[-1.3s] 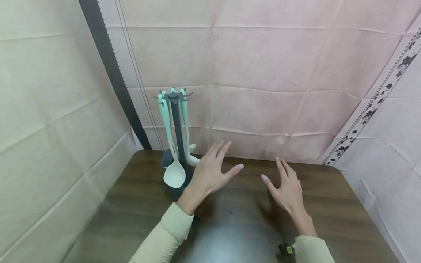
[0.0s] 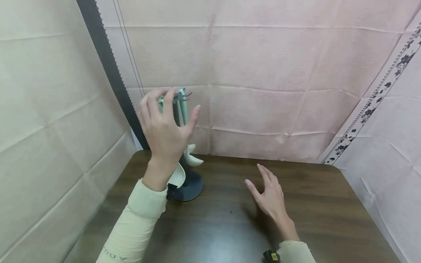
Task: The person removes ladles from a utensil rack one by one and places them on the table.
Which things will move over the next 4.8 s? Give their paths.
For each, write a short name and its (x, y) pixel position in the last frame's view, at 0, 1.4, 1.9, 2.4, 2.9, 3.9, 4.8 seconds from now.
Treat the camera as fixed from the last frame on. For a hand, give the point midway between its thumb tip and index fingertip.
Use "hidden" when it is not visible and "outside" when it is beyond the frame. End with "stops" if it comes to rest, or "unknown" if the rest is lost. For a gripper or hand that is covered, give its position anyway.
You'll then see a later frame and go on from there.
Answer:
dark gray utensil rack: (182, 157) (182, 153) (178, 146) (172, 145) (171, 145) (168, 145) (168, 145)
large white ladle with mint handle: (186, 127) (186, 127) (187, 133) (183, 135) (181, 136) (179, 135) (176, 137)
white ladle with mint handle: (188, 147) (188, 147) (184, 131) (185, 128) stops
left hand: (185, 97) (187, 91) (186, 93) (182, 96) (179, 97) (176, 90) (174, 93)
right hand: (251, 173) (219, 167) (216, 169) (212, 168) (207, 169) (189, 149) (174, 142)

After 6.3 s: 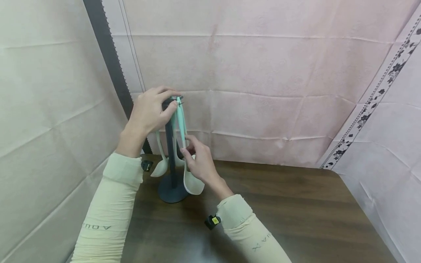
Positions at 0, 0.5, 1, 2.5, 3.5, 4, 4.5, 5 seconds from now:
large white ladle with mint handle: (184, 145) (189, 146) (189, 144) (189, 144) (197, 140) (204, 140) (213, 141) (228, 143)
right hand: (181, 143) (185, 144) (185, 143) (186, 140) (193, 138) (199, 137) (210, 138) (223, 139)

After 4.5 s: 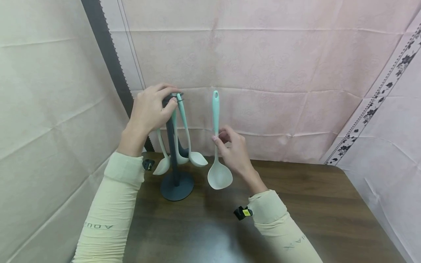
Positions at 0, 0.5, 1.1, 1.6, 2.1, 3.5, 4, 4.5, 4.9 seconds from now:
large white ladle with mint handle: (216, 140) (230, 141) (256, 147) (270, 150) (283, 154) (327, 180) (337, 190) (348, 202) (355, 210)
right hand: (212, 136) (226, 137) (252, 140) (266, 143) (280, 143) (324, 166) (332, 176) (342, 185) (348, 192)

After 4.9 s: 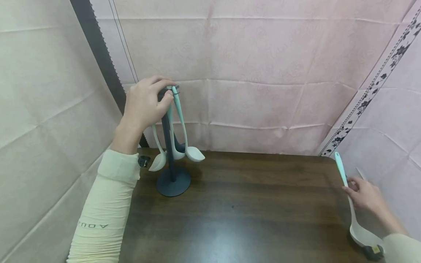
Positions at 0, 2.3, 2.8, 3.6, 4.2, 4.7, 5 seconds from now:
large white ladle with mint handle: (350, 201) hidden hidden (347, 219) stops

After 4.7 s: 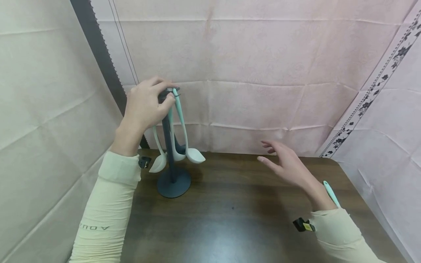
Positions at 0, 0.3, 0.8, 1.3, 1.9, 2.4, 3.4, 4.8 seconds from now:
right hand: (258, 150) (244, 145) (224, 135) (210, 131) (198, 130) (192, 129) (179, 112) (179, 112)

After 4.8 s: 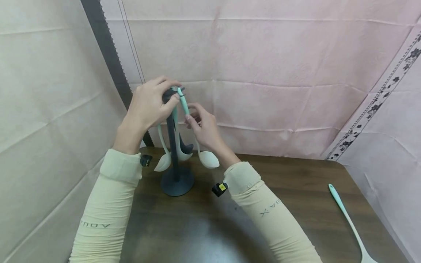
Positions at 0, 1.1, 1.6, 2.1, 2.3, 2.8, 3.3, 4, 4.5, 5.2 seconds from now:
white ladle with mint handle: (193, 128) (196, 125) (194, 126) (192, 128) (192, 128) (195, 128) (199, 126) (203, 129) (211, 131) (221, 134)
right hand: (184, 111) (186, 110) (187, 111) (183, 113) (183, 113) (186, 110) (191, 108) (195, 109) (203, 110) (214, 113)

